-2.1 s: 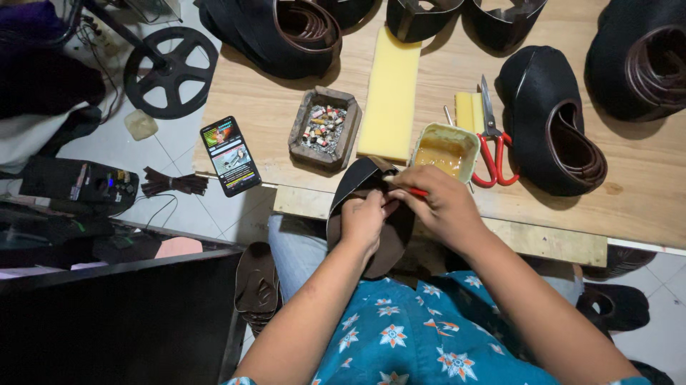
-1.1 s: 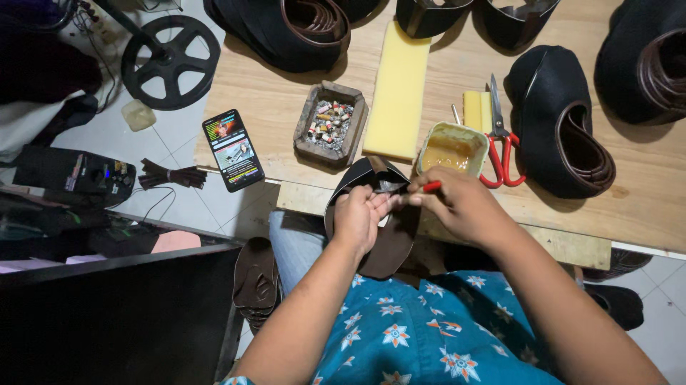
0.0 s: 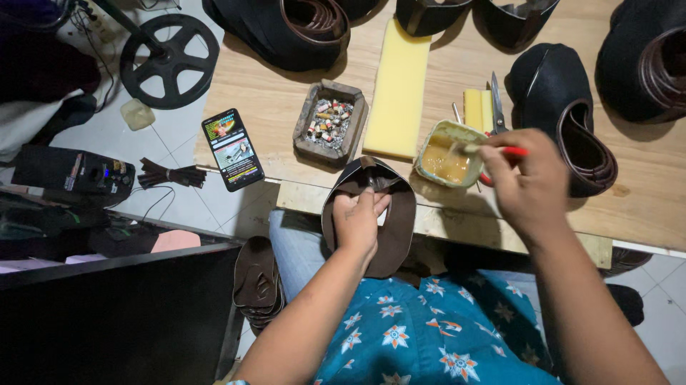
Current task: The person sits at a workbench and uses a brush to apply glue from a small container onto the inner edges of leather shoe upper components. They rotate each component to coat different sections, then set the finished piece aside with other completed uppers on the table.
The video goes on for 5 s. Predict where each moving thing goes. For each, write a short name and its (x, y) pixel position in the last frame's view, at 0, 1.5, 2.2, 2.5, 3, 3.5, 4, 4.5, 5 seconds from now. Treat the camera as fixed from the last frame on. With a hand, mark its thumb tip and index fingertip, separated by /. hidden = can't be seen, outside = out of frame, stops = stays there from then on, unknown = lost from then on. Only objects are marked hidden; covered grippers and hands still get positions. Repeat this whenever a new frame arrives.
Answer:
red-handled glue brush: (493, 151) (398, 192) (467, 156) (494, 169) (371, 197) (409, 181) (401, 198) (382, 189) (522, 182)
brown-lined black leather shoe upper: (381, 218) (370, 219) (374, 217) (374, 216) (366, 217) (370, 218) (372, 221) (376, 220) (406, 232)
left hand: (369, 188)/(379, 192) (344, 189)/(352, 193) (343, 186)/(351, 190) (346, 187)/(351, 191) (351, 193)/(355, 195) (355, 193)/(355, 193) (357, 187)/(360, 196) (367, 197)/(366, 205) (326, 206)/(312, 180)
right hand: (484, 153)/(492, 148) (393, 199)/(395, 187) (455, 159)/(466, 150) (482, 170)/(485, 163) (372, 206)/(364, 193) (410, 185)/(410, 180) (398, 207)/(398, 199) (385, 196)/(379, 176) (491, 187)/(500, 182)

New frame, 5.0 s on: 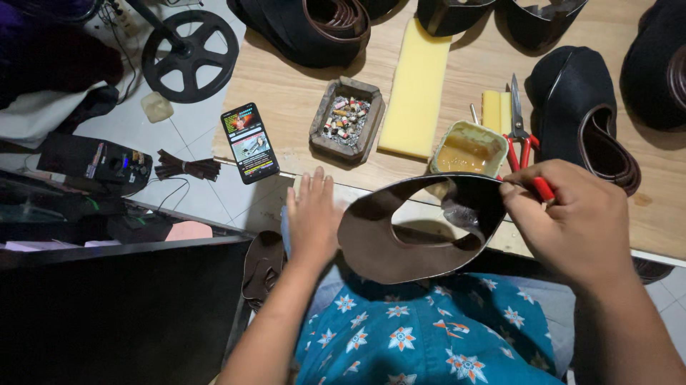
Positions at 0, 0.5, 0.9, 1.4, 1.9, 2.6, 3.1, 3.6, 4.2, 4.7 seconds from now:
red-handled glue brush: (540, 186) (502, 196) (457, 214) (497, 156) (453, 201) (433, 215) (425, 218) (410, 224) (406, 236) (492, 172)
brown-lined black leather shoe upper: (418, 231) (348, 195) (343, 171) (352, 154) (391, 139) (382, 141) (402, 146) (402, 149) (396, 145) (364, 135)
left hand: (338, 203)/(325, 177) (413, 269)/(384, 225) (411, 234)/(372, 195) (381, 217)/(363, 188) (380, 199)/(371, 181) (375, 196)/(346, 183) (375, 194)/(350, 185) (370, 192)/(347, 186) (368, 186)/(344, 185) (362, 185)/(345, 187)
right hand: (507, 190)/(517, 185) (465, 202)/(463, 198) (430, 221)/(430, 223) (491, 155)/(491, 149) (457, 209)/(452, 199) (432, 220)/(432, 214) (417, 226)/(421, 219) (404, 228)/(405, 223) (394, 238)/(396, 225) (487, 173)/(491, 171)

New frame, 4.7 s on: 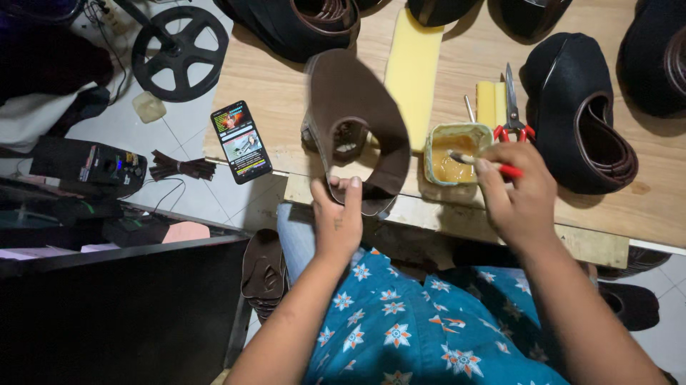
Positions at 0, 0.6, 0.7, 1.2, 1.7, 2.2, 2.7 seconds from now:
red-handled glue brush: (488, 165) (445, 209) (430, 214) (410, 211) (401, 203) (397, 212) (478, 193)
brown-lined black leather shoe upper: (357, 130) (341, 153) (336, 160) (347, 162) (327, 175) (323, 173) (327, 166)
left hand: (356, 181)/(340, 184) (375, 211)/(361, 188) (375, 215)/(362, 190) (385, 229)/(363, 195) (369, 204)/(367, 201) (367, 202)/(363, 196) (365, 198)/(358, 196)
right hand: (482, 166)/(486, 164) (452, 220)/(451, 211) (432, 223)/(432, 216) (400, 219)/(403, 208) (398, 210)/(401, 201) (396, 221)/(397, 209) (475, 193)/(476, 189)

